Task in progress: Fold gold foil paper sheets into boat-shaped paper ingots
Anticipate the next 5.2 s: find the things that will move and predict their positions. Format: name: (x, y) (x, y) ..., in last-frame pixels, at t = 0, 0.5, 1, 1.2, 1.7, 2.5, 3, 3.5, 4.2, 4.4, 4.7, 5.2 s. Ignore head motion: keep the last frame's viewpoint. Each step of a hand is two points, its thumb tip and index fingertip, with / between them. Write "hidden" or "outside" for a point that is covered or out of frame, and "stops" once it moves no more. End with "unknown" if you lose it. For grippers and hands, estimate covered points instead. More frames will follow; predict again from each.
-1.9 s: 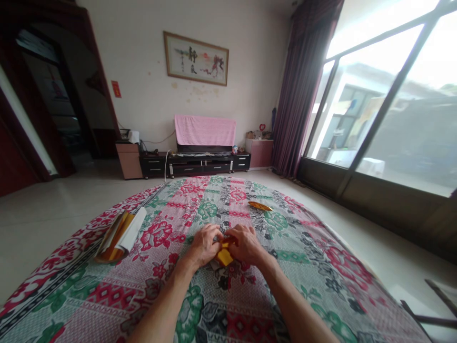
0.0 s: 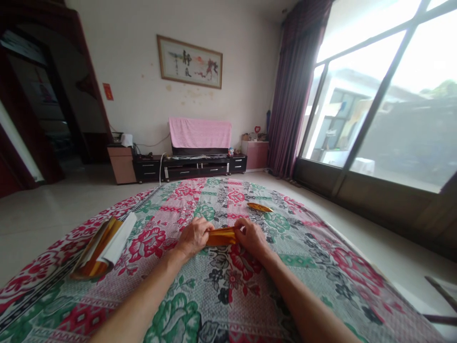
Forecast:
gold foil paper sheet: (221, 237) (223, 239) (223, 236) (222, 235) (222, 237) (220, 224) (218, 223) (220, 219) (221, 216) (220, 217) stops
left hand: (207, 231)/(213, 232) (207, 233)/(213, 234) (206, 230)/(212, 232) (206, 230)/(212, 231) (205, 232)/(211, 234) (207, 223)/(206, 219) (207, 223)/(207, 219) (204, 221)/(206, 218) (208, 219)/(208, 218) stops
right hand: (240, 230)/(236, 230) (241, 234)/(237, 231) (240, 229)/(237, 229) (240, 229)/(237, 228) (239, 236)/(236, 232) (234, 222)/(239, 218) (240, 230)/(232, 218) (236, 224)/(232, 222) (236, 222)/(233, 221) (234, 224)/(231, 224) (235, 224)/(232, 224) (235, 221)/(234, 218)

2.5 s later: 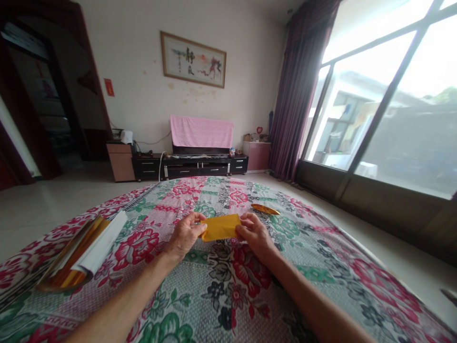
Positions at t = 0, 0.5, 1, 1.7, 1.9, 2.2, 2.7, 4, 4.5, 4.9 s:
gold foil paper sheet: (221, 228) (219, 226) (221, 221) (223, 218) (222, 220) (223, 222) stops
right hand: (237, 225)/(243, 221) (244, 235)/(235, 221) (240, 228)/(235, 226) (240, 226)/(236, 224) (238, 228)/(234, 227) (239, 228)/(235, 227) (239, 225)/(237, 221) (241, 223)/(242, 222) (240, 224)/(242, 217) (240, 224)/(241, 221)

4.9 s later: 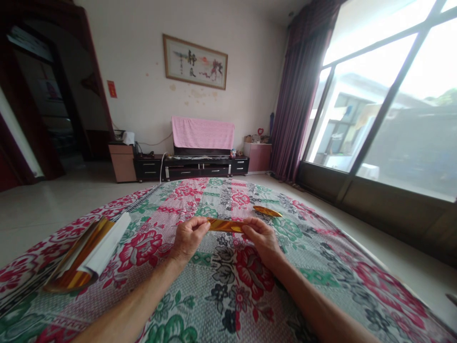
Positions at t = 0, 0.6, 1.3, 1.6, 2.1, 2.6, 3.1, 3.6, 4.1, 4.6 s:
right hand: (243, 226)/(244, 223) (243, 226)/(244, 224) (243, 226)/(244, 223) (243, 226)/(243, 223) (243, 226)/(244, 224) (242, 226)/(243, 225) (241, 226)/(243, 224) (241, 227)/(243, 224) (240, 230)/(240, 229) (241, 235)/(237, 231)

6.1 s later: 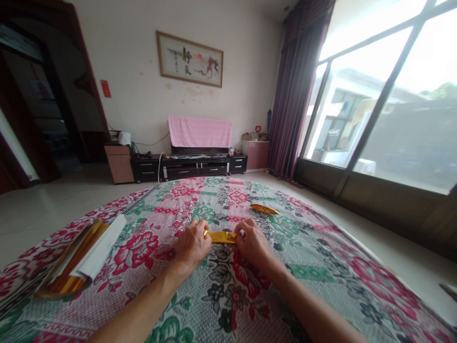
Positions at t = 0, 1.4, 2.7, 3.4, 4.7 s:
left hand: (204, 234)/(207, 230) (217, 235)/(209, 239) (210, 232)/(209, 237) (216, 237)/(209, 237) (215, 237)/(209, 235)
right hand: (242, 236)/(236, 234) (237, 236)/(237, 240) (238, 237)/(236, 239) (225, 237)/(236, 237) (235, 235)/(233, 234)

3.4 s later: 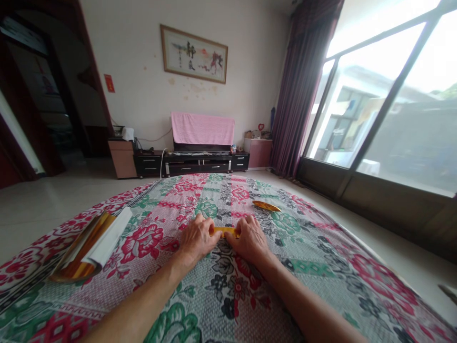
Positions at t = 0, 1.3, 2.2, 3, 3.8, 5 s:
left hand: (219, 231)/(212, 231) (218, 231)/(212, 229) (206, 226)/(213, 219) (203, 221)/(206, 209) (213, 227)/(215, 227) (232, 253)/(234, 226)
right hand: (228, 232)/(238, 232) (238, 230)/(236, 229) (227, 245)/(228, 243) (224, 244)/(227, 245) (226, 241)/(229, 244) (229, 224)/(232, 214)

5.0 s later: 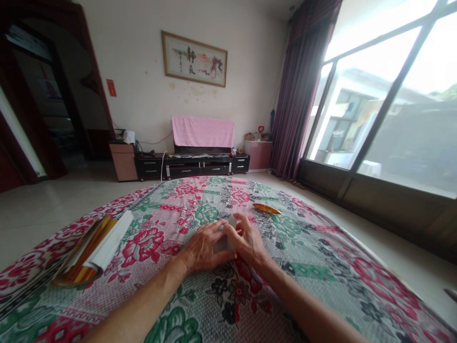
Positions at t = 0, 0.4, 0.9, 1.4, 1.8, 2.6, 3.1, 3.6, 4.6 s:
gold foil paper sheet: (222, 243) (231, 238) (230, 241) (225, 238) (224, 234) (219, 236) (220, 232) (224, 238) (229, 226)
left hand: (233, 256)/(234, 229) (227, 242)/(227, 235) (224, 238)/(227, 232) (232, 252)/(228, 221) (226, 246)/(224, 213) (205, 236)/(220, 220) (206, 233)/(220, 224) (209, 235)/(225, 218) (211, 230)/(217, 231)
right hand: (229, 227)/(232, 217) (244, 230)/(240, 216) (238, 228)/(236, 221) (235, 227)/(230, 222) (234, 237)/(227, 218) (233, 236)/(231, 233) (241, 223)/(237, 213) (238, 231)/(232, 216) (242, 231)/(238, 218)

